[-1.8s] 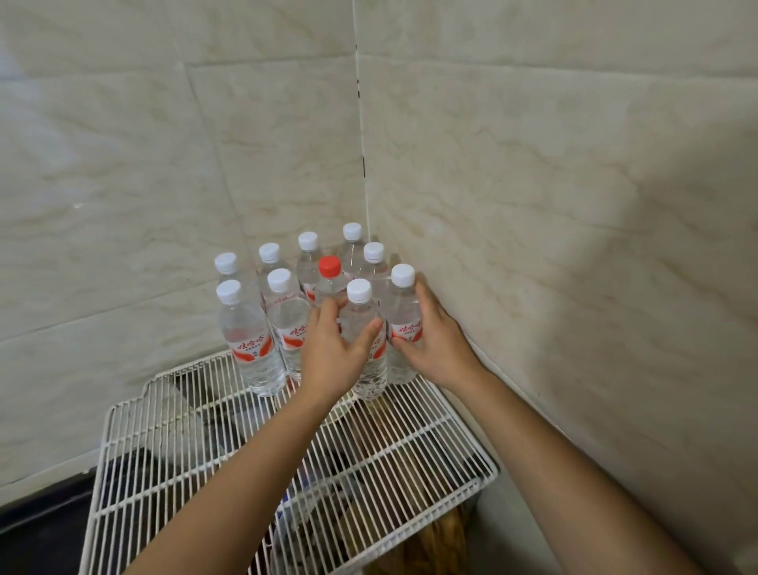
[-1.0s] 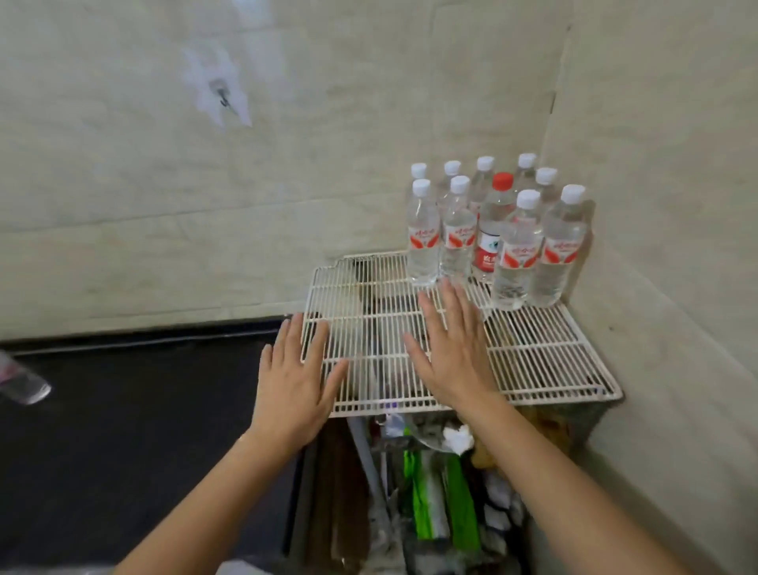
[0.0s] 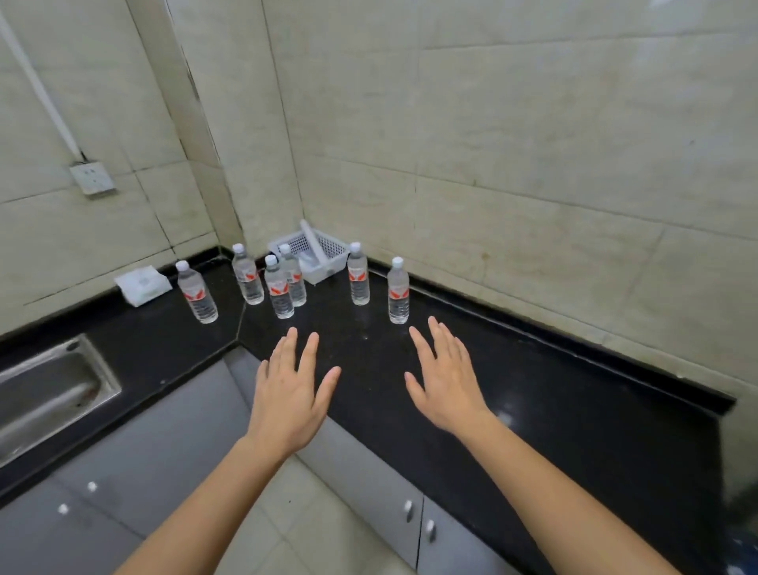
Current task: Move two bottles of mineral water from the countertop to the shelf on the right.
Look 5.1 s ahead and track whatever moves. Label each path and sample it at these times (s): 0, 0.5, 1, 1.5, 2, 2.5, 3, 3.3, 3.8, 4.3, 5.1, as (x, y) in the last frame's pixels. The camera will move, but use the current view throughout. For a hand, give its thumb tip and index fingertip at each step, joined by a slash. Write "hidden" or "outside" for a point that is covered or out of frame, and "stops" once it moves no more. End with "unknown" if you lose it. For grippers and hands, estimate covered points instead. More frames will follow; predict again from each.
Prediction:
white-capped water bottle: (358, 275) (358, 275) (358, 269) (372, 289) (463, 317) outside outside outside outside outside outside
white-capped water bottle: (398, 292) (398, 292) (401, 294) (410, 309) (521, 368) outside outside outside outside outside outside
left hand: (334, 368)/(311, 333) (356, 274)/(339, 252) (365, 264)/(345, 249) (372, 283)/(373, 265) (463, 313)/(472, 289) outside outside outside outside outside outside
right hand: (408, 371)/(417, 325) (405, 287)/(417, 256) (382, 285)/(410, 262) (395, 294)/(418, 284) (497, 344)/(540, 337) outside unknown

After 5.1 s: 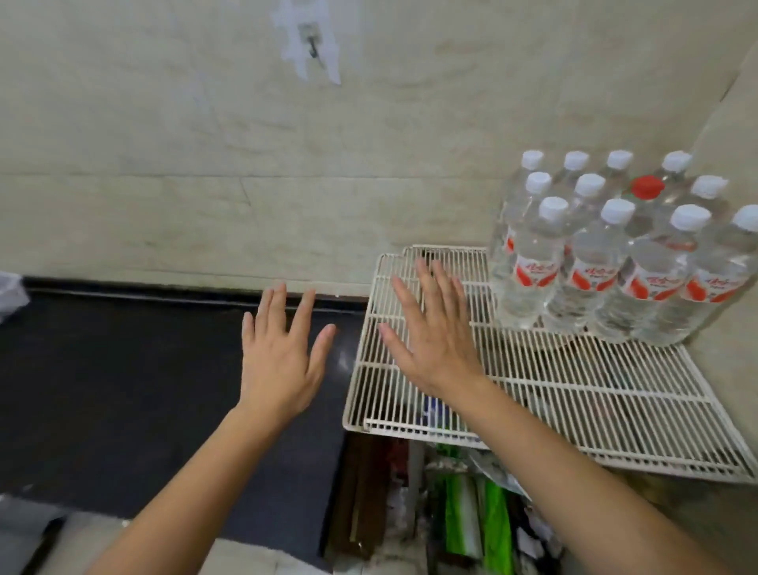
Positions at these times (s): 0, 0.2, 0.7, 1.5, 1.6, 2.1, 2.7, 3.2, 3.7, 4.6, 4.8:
white-capped water bottle: hidden hidden outside outside outside outside outside outside outside (376, 427) (465, 397)
left hand: (327, 328)/(307, 296) (127, 380)/(108, 346) outside outside outside outside outside outside outside (400, 434)/(399, 348) (510, 391)/(483, 320)
right hand: (383, 323)/(396, 275) (218, 345)/(237, 299) outside outside outside outside outside outside outside outside (730, 525)/outside

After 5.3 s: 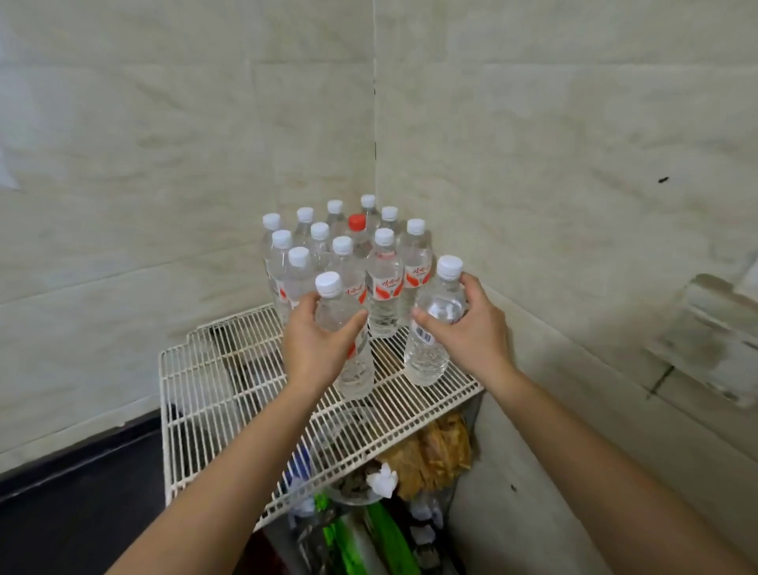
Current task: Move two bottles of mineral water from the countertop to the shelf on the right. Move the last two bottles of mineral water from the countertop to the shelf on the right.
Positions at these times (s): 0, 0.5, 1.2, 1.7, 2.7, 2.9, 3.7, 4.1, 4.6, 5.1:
white-capped water bottle: (345, 337) (356, 334) (395, 310) (407, 300) stops
white-capped water bottle: (435, 321) (434, 314) (440, 294) stops
left hand: (366, 309)/(331, 290) (378, 352)/(351, 293) (406, 327)/(382, 265) (416, 313)/(390, 266) (360, 388)/(327, 356) (235, 500)/(187, 464) unknown
right hand: (413, 311)/(444, 272) (413, 323)/(443, 268) (429, 316)/(449, 244) (431, 319)/(453, 247) (411, 361)/(410, 324) (311, 420)/(310, 364) unknown

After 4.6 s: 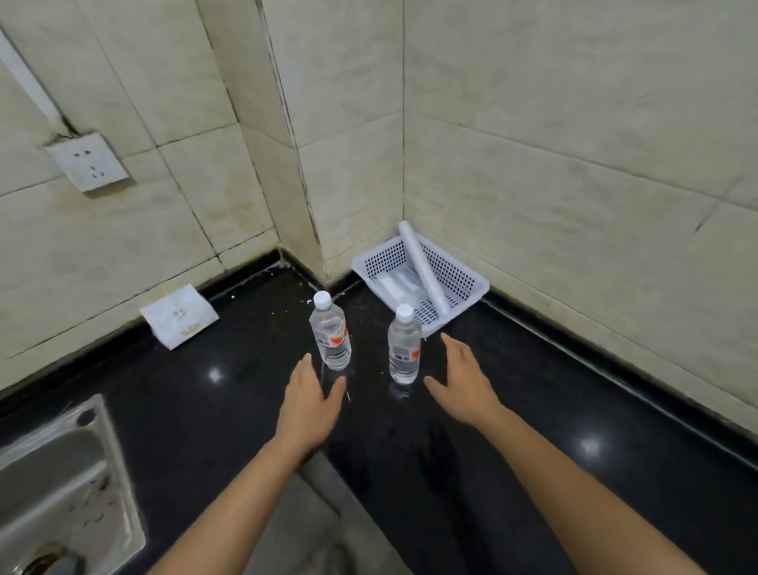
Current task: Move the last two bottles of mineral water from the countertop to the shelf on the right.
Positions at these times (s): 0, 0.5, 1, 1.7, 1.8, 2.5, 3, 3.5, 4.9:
white-capped water bottle: (330, 332) (337, 312) (333, 339) (366, 403) (389, 406) (432, 431) outside hidden hidden
white-capped water bottle: (404, 346) (401, 341) (410, 420) (454, 438) (466, 440) (491, 550) hidden hidden hidden
left hand: (341, 376)/(303, 353) (353, 310)/(331, 295) (347, 337)/(331, 312) (387, 406)/(375, 372) (403, 414)/(396, 378) (442, 453)/(445, 396) unknown
right hand: (424, 379)/(444, 333) (390, 351)/(413, 314) (391, 403)/(420, 383) (433, 452)/(468, 421) (442, 447)/(486, 418) (458, 535)/(534, 536) unknown

